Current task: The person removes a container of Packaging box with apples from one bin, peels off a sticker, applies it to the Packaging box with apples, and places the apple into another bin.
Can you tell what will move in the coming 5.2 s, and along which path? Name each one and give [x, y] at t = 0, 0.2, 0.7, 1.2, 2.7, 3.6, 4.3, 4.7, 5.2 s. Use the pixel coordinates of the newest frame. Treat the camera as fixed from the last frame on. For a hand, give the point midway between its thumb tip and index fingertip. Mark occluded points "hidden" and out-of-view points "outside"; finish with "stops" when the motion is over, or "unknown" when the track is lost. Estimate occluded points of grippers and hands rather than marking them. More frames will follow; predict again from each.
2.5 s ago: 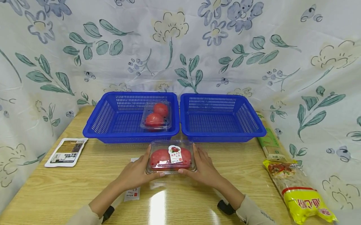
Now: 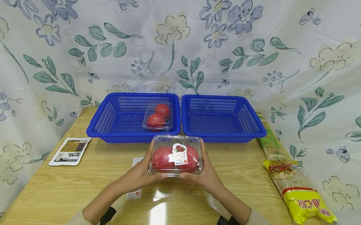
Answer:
clear plastic box of red apples: [176, 156] [177, 153] [182, 148] [190, 136] [214, 109] [210, 106] [206, 109] [204, 110] [204, 112]
left hand: [155, 156] [155, 154] [160, 148] [168, 140] [188, 127] stops
right hand: [189, 156] [190, 154] [194, 147] [202, 139] [222, 112] [216, 108] [212, 109] [211, 109] [209, 112]

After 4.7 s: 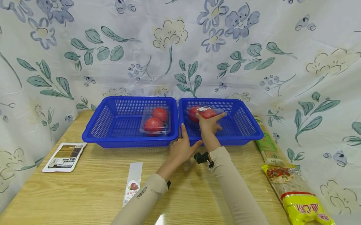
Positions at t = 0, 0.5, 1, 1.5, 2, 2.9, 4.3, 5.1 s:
clear plastic box of red apples: [202, 114] [202, 116] [202, 116] [201, 117] [199, 118] [198, 119] stops
left hand: [188, 132] [188, 132] [188, 132] [187, 133] [186, 134] [186, 135] [99, 126] [91, 130]
right hand: [209, 113] [207, 115] [205, 119] [202, 122] [194, 126] [197, 124] [160, 123] [161, 124]

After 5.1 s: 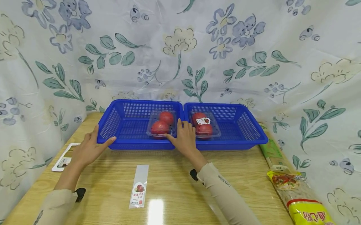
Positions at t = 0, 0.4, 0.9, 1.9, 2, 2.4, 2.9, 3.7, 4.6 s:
clear plastic box of red apples: [162, 124] [162, 124] [161, 124] [138, 124] [136, 124] [129, 124] [127, 124] [127, 123] [127, 121]
right hand: [168, 127] [167, 126] [165, 129] [143, 128] [141, 128] [135, 129] [132, 128] [130, 123] [130, 118]

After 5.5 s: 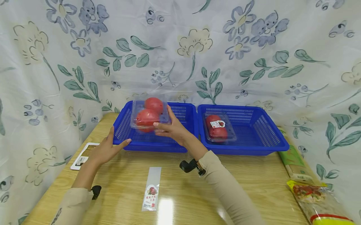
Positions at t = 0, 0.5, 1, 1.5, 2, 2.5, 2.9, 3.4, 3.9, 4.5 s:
clear plastic box of red apples: [150, 114] [167, 128] [185, 167] [200, 193] [200, 195] [197, 191] stops
left hand: [117, 132] [119, 133] [147, 141] [170, 175] [174, 185] [172, 184] [172, 182] [152, 176] [148, 171] [152, 174]
right hand: [158, 115] [178, 128] [197, 158] [208, 179] [205, 181] [204, 178] [212, 176] [218, 186] [220, 187] [224, 186]

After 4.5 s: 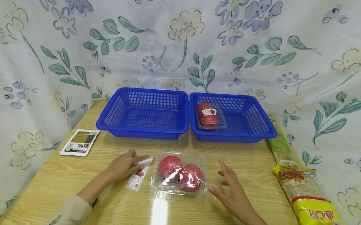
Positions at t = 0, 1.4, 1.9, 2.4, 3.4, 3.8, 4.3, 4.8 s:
white sticker with red fruit print: [136, 179] [160, 182] [178, 175] [179, 172] [176, 173] [177, 166] [187, 152] [184, 163]
white sticker backing strip: [139, 173] [157, 175] [179, 168] [181, 164] [176, 170] [172, 164] [144, 154] [147, 162]
left hand: [142, 161] [163, 158] [163, 156] [172, 184] [171, 184] [163, 178] [136, 163] [137, 169]
right hand: [211, 172] [159, 185] [168, 175] [169, 174] [168, 173] [176, 163] [183, 157] [180, 167]

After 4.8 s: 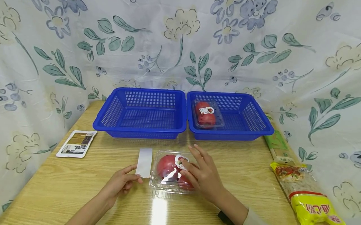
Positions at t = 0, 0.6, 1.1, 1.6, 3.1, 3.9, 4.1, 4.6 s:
left hand: [135, 170] [131, 170] [170, 157] [174, 154] [178, 159] stops
right hand: [178, 166] [178, 165] [175, 165] [181, 162] [179, 172] [182, 176] [184, 175] [180, 164]

